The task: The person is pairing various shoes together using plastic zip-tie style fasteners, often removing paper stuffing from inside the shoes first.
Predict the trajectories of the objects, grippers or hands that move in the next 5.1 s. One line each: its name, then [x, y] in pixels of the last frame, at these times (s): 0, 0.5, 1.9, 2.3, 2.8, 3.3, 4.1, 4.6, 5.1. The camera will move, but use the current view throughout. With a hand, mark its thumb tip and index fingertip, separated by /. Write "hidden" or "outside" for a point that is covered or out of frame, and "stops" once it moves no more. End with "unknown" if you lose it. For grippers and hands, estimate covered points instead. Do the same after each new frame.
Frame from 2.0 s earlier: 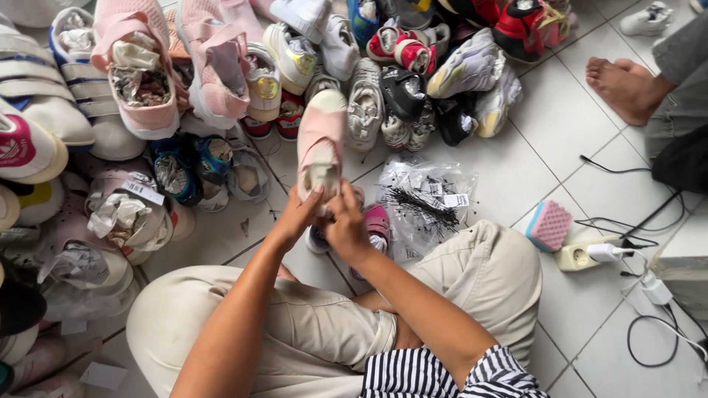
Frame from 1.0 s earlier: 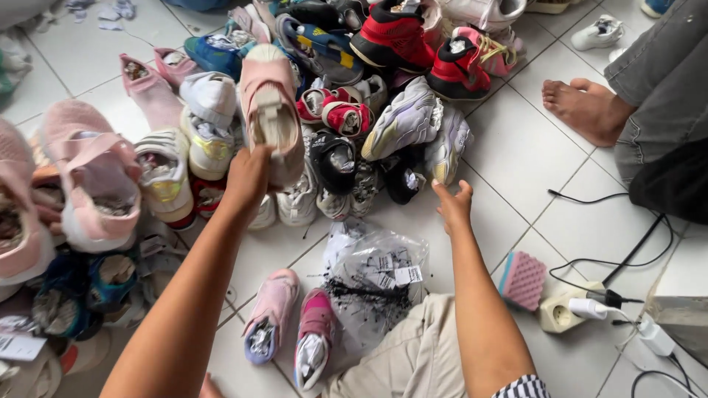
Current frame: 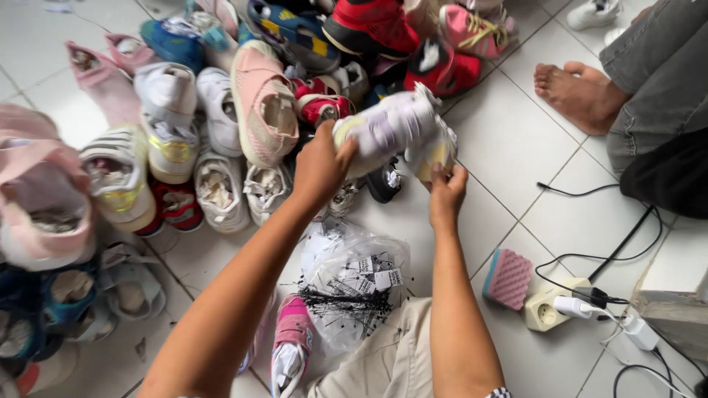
white and lilac velcro sneaker: [385, 128] [212, 252] [166, 335] [147, 353] [218, 329] [192, 276] [129, 274] [206, 299] [203, 306]
white and lilac velcro sneaker: [431, 149] [360, 212] outside [245, 353] [271, 284] [250, 225] [269, 232] stops
light pink toddler sneaker: [252, 343] [252, 343] [252, 343] [252, 343] [252, 343] [252, 343] [224, 306] [253, 340] [260, 321]
left hand: [356, 138]/[333, 125] [162, 343]/[139, 299] [134, 338]/[89, 326] [175, 390]/[135, 341] [232, 375]/[218, 329] [184, 296]/[175, 263] [129, 322]/[133, 293] [201, 302]/[209, 277] [263, 376]/[258, 344]
right hand: [439, 163]/[447, 164] [340, 317]/[364, 311] outside [255, 384]/[250, 343] [253, 329]/[300, 290] [259, 248]/[269, 221] [206, 350]/[215, 302] [262, 358]/[268, 355] [277, 354]/[293, 333]

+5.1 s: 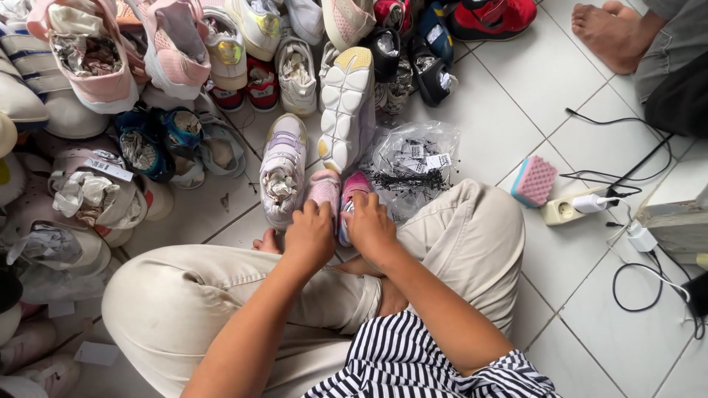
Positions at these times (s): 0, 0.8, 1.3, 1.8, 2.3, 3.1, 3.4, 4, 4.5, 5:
white and lilac velcro sneaker: [347, 109] [347, 109] [347, 109] [347, 109] [332, 92] [338, 202] [336, 178] [331, 190] [325, 190] [325, 190]
light pink toddler sneaker: [322, 199] [323, 219] [433, 82] [463, 123] [466, 138] stops
magenta toddler sneaker: [354, 201] [356, 213] [490, 67] [490, 128] [495, 119] [496, 135] stops
bundle of black plastic fasteners: [407, 179] [407, 179] [407, 179] [407, 179] [407, 179] [407, 179] [407, 179] [405, 185] [395, 212] [395, 212]
left hand: [327, 238]/[324, 212] [316, 223]/[307, 210] [430, 118]/[415, 74] [477, 147]/[475, 133] [351, 138]/[341, 86] [342, 209]/[332, 183] [330, 208]/[327, 175] [312, 210]/[317, 188] [384, 193]/[401, 178] [382, 180]/[364, 167]
right hand: [343, 216]/[357, 201] [360, 227]/[354, 198] [505, 108]/[525, 70] [499, 140]/[499, 131] [477, 133]/[482, 126] [353, 221]/[351, 189] [354, 201]/[345, 177] [435, 171]/[425, 167] [402, 198]/[391, 195] [387, 182]/[396, 171]

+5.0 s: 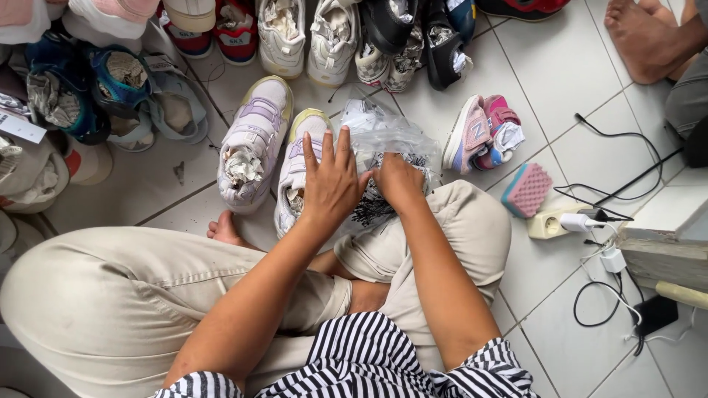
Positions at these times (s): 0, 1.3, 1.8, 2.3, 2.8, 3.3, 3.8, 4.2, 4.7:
clear plastic bag of tags: [393, 153] [390, 157] [387, 155] [396, 155] [397, 157] [397, 153] [395, 160] [399, 170] [399, 170]
left hand: [369, 172]/[350, 152] [348, 168]/[351, 145] [348, 171]/[359, 153] [355, 178]/[367, 163] [353, 186]/[366, 169] [351, 181]/[362, 162] [371, 177]/[372, 166] [377, 178]/[379, 169] [377, 173]/[371, 174]
right hand: [374, 170]/[386, 158] [394, 156]/[393, 147] [402, 154]/[402, 142] [372, 150]/[389, 145] [379, 144]/[397, 139] [383, 139]/[387, 141] [413, 185]/[410, 177] [410, 182]/[414, 180] [426, 185]/[425, 165]

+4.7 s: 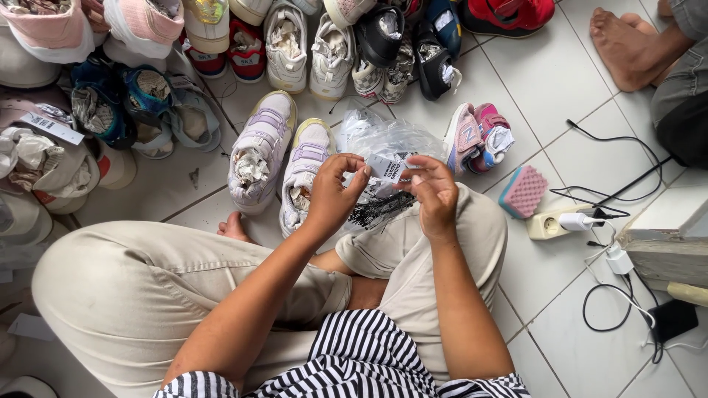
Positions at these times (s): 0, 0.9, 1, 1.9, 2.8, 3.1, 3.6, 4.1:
bundle of black plastic fasteners: [382, 207] [382, 207] [382, 207] [395, 204] [381, 207] [375, 206] [381, 183] [401, 182]
small white printed tag: [385, 168] [362, 181] hidden hidden hidden hidden hidden hidden
left hand: [369, 168]/[364, 170] [364, 181]/[360, 181] [363, 185]/[360, 185] [372, 205]/[369, 202] [367, 185]/[365, 188] [357, 181]/[353, 180] [352, 181]/[349, 181] [389, 199]/[388, 201]
right hand: [414, 177]/[413, 160] [410, 152]/[408, 151] [408, 148]/[406, 150] [435, 150]/[431, 148] [402, 166]/[401, 148] [409, 188]/[397, 185] [406, 172]/[406, 171] [424, 162]/[423, 154]

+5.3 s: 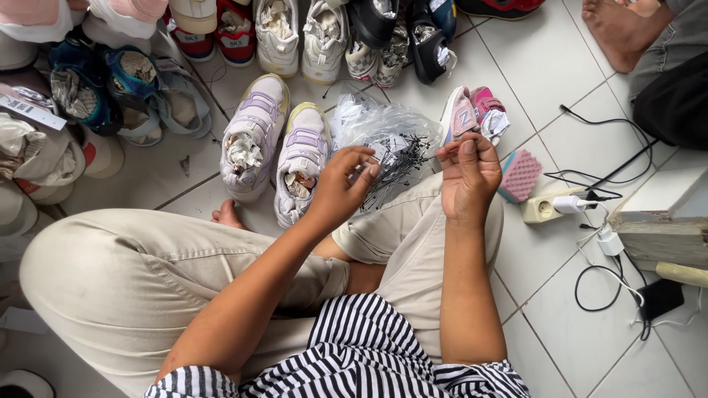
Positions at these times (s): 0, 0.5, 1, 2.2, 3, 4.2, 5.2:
small white printed tag: [368, 168] [366, 190] [364, 179] [326, 212] [327, 212] [326, 219] [331, 219]
single black plastic fastener: [451, 149] [409, 170] [411, 168] [391, 187] hidden [338, 209] [334, 206]
left hand: [376, 167]/[374, 167] [380, 186]/[378, 184] [364, 170]/[377, 171] [322, 204]/[325, 194] [324, 207]/[325, 200] [319, 208]/[325, 206] [326, 211]/[325, 211]
right hand: [471, 143]/[470, 135] [411, 168]/[415, 154] [412, 166]/[415, 161] [395, 182]/[398, 178] [448, 175]/[451, 172] [340, 217]/[339, 220] [338, 208]/[339, 210]

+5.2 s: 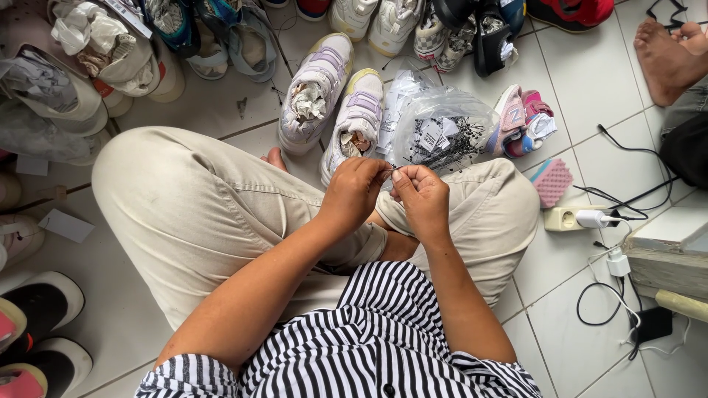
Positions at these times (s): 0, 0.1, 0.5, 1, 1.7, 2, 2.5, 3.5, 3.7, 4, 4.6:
small white printed tag: [388, 180] [389, 182] [384, 189] [380, 197] [373, 178] [387, 207] [377, 177] [371, 167] [373, 182] [371, 191] hidden
single black plastic fastener: [394, 168] [392, 170] [392, 169] [384, 180] [366, 153] [385, 185] [374, 169] [393, 158] [384, 159] [381, 168] [362, 172]
left hand: [387, 171]/[386, 171] [388, 171]/[389, 170] [387, 163]/[386, 175] [382, 177]/[377, 185] [366, 157]/[366, 161] [379, 183]/[378, 188] [375, 170]/[371, 175] [361, 142]/[360, 148] [380, 158]/[376, 161] [375, 158]/[372, 161] [343, 178]/[330, 167]
right hand: [396, 172]/[394, 175] [398, 172]/[397, 172] [394, 176]/[395, 173] [383, 187]/[385, 183] [426, 218]/[412, 190] [435, 213]/[426, 180] [433, 201]/[422, 183] [437, 168]/[421, 157] [393, 173]/[389, 160] [381, 170]/[370, 168] [373, 173]/[371, 172]

